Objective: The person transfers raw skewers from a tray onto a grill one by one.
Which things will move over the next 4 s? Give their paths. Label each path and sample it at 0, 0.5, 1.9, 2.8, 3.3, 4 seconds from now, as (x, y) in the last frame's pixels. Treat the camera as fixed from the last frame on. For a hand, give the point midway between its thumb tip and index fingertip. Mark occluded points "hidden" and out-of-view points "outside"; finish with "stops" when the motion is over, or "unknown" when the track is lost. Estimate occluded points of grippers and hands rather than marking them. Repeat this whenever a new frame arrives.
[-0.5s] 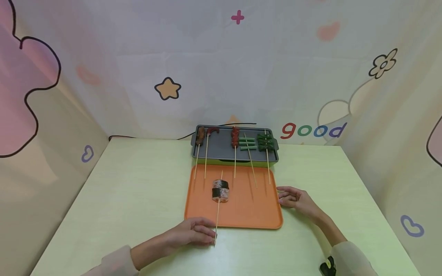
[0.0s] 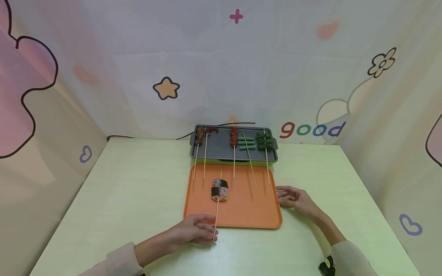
seaweed-wrapped meat roll skewer: (220, 191) (219, 190) (219, 167) (220, 146) stops
left hand: (218, 220) (219, 221) (215, 202) (220, 170) (221, 167) (211, 172)

